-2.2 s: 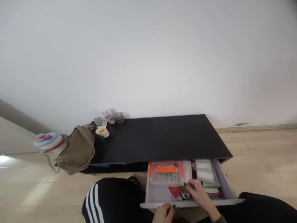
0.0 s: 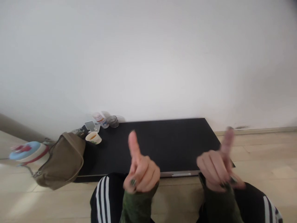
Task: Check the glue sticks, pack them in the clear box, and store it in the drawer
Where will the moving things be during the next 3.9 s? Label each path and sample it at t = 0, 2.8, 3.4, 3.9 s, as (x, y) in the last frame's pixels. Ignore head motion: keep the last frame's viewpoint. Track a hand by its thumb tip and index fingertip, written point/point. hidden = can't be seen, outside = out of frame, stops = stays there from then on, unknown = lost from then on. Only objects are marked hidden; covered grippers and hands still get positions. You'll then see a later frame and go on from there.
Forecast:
clear plastic box with orange latches: hidden (204, 183) (183, 155) (179, 153)
clear lid with orange handle: hidden (201, 173) (182, 150) (178, 149)
drawer with white interior: (179, 174) (170, 190) (181, 174) (181, 174)
left hand: (132, 177)/(134, 143) (178, 204)/(181, 206) (157, 152)/(157, 150) (155, 146)/(158, 156)
right hand: (226, 172)/(223, 134) (237, 179)/(230, 178) (200, 149)/(198, 152) (197, 145)/(196, 143)

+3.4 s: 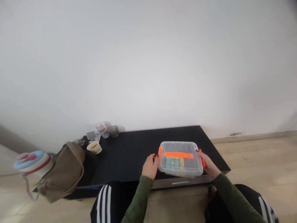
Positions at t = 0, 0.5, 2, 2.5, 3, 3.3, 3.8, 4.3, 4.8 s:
clear plastic box with orange latches: (181, 161) (177, 160) (162, 146) (164, 149) (153, 145) (151, 141) stops
clear lid with orange handle: (180, 155) (176, 156) (193, 138) stops
green and white glue stick: hidden hidden (160, 148) (162, 146) (163, 143) (170, 147) (168, 157) (166, 162) (168, 159)
yellow glue stick: hidden hidden (165, 148) (165, 144) (166, 139) (174, 144) (173, 153) (172, 157) (170, 152)
yellow cap: hidden hidden (164, 145) (164, 142) (164, 138) (172, 142) (172, 147) (187, 140) (184, 144)
white cap: hidden hidden (159, 144) (159, 144) (159, 143) (166, 146) (167, 148) (167, 153) (164, 152)
left hand: (156, 158)/(156, 157) (155, 153)/(157, 163) (146, 146)/(144, 148) (149, 153)/(147, 153) (140, 147)/(136, 146) (151, 147)/(146, 140) (174, 154)/(174, 155) (174, 157)/(174, 161) (171, 151)/(171, 151)
right hand: (195, 154)/(194, 157) (193, 150)/(192, 150) (198, 151)/(191, 147) (157, 147)/(158, 144) (167, 146)/(163, 137) (174, 151)/(172, 143) (174, 151)/(173, 152) (182, 142)/(183, 145) (178, 150)/(176, 147)

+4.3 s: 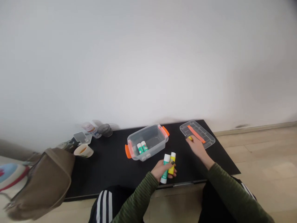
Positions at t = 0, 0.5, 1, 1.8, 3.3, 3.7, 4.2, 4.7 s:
green and white glue stick: (165, 168) (168, 162) (171, 162) (168, 166) (166, 152) stops
green and white glue stick: (141, 149) (141, 149) (141, 149) (141, 149) hidden (178, 178) (183, 192) (172, 159)
green and white glue stick: (145, 148) (145, 148) (145, 148) (145, 148) hidden (183, 183) (189, 203) (175, 163)
yellow glue stick: (172, 164) (171, 154) (174, 155) (178, 148) stops
yellow cap: (190, 138) (186, 142) (183, 146) stops
white cap: (167, 157) (163, 153) (167, 153) (170, 164) (186, 152) stops
left hand: (175, 162)/(175, 165) (171, 153)/(172, 152) (175, 154)/(175, 155) (176, 169)/(171, 168) (149, 141)/(146, 133) (180, 181)/(185, 179) (191, 207)/(190, 199) (170, 167)/(169, 157)
right hand: (185, 141)/(185, 145) (179, 151)/(177, 148) (175, 155)/(174, 153) (189, 140)/(188, 143) (174, 168)/(171, 163) (178, 162)/(172, 157) (188, 155)/(189, 159) (194, 147)/(195, 148)

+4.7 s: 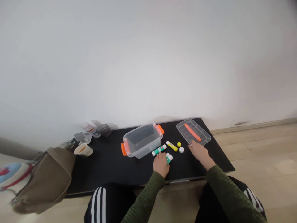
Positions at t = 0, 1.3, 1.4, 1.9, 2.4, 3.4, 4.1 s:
green and white glue stick: (159, 150) (159, 150) (159, 150) (159, 150) (161, 153) (165, 147) (163, 149)
green and white glue stick: (166, 157) (164, 159) (164, 159) (164, 159) (164, 159) (167, 151) (166, 152)
green and white glue stick: (168, 160) (167, 165) (168, 164) (168, 165) (168, 166) (172, 152) (171, 153)
left hand: (166, 165)/(165, 155) (164, 169)/(163, 166) (164, 170)/(163, 166) (165, 171)/(163, 167) (166, 170)/(164, 167) (172, 158)/(168, 152) (146, 142)/(147, 136)
right hand: (189, 145)/(191, 146) (190, 153)/(186, 145) (190, 153)/(186, 145) (191, 153)/(189, 145) (190, 155)/(188, 146) stops

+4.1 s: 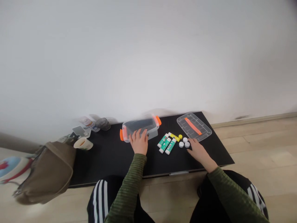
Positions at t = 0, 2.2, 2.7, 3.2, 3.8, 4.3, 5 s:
green and white glue stick: (163, 141) (163, 141) (163, 141) (163, 141) (165, 142) (161, 144) (164, 162)
white cap: (181, 144) (181, 144) (181, 144) (181, 144) (181, 145) (181, 142) (175, 154)
left hand: (146, 136)/(147, 130) outside/(174, 219) unknown

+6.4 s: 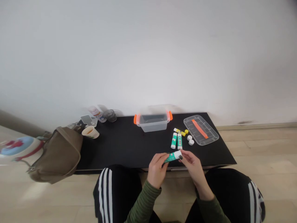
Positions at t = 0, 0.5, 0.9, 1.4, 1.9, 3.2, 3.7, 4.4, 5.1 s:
green and white glue stick: (171, 157) (170, 157) (159, 141) stops
green and white glue stick: (174, 141) (174, 141) (174, 141) (174, 141) (174, 140) (171, 157) (172, 157) (171, 161) (172, 161)
white cap: (179, 154) (178, 154) (161, 136) stops
white cap: (191, 142) (191, 142) (191, 142) (191, 142) (192, 142) (181, 150) (180, 154) (181, 158) (181, 158)
left hand: (166, 161)/(170, 156) (166, 160)/(170, 155) (157, 144)/(157, 140) (157, 142)/(156, 138) (174, 145)/(173, 139) (166, 164)/(170, 155) (164, 164)/(169, 155) (166, 164)/(166, 158) (168, 167)/(168, 159)
right hand: (181, 158)/(179, 152) (178, 157)/(178, 152) (186, 155)/(186, 151) (188, 155)/(188, 152) (194, 143)/(194, 140) (183, 152)/(182, 146) (181, 156)/(180, 149) (183, 159)/(180, 153) (182, 160)/(180, 153)

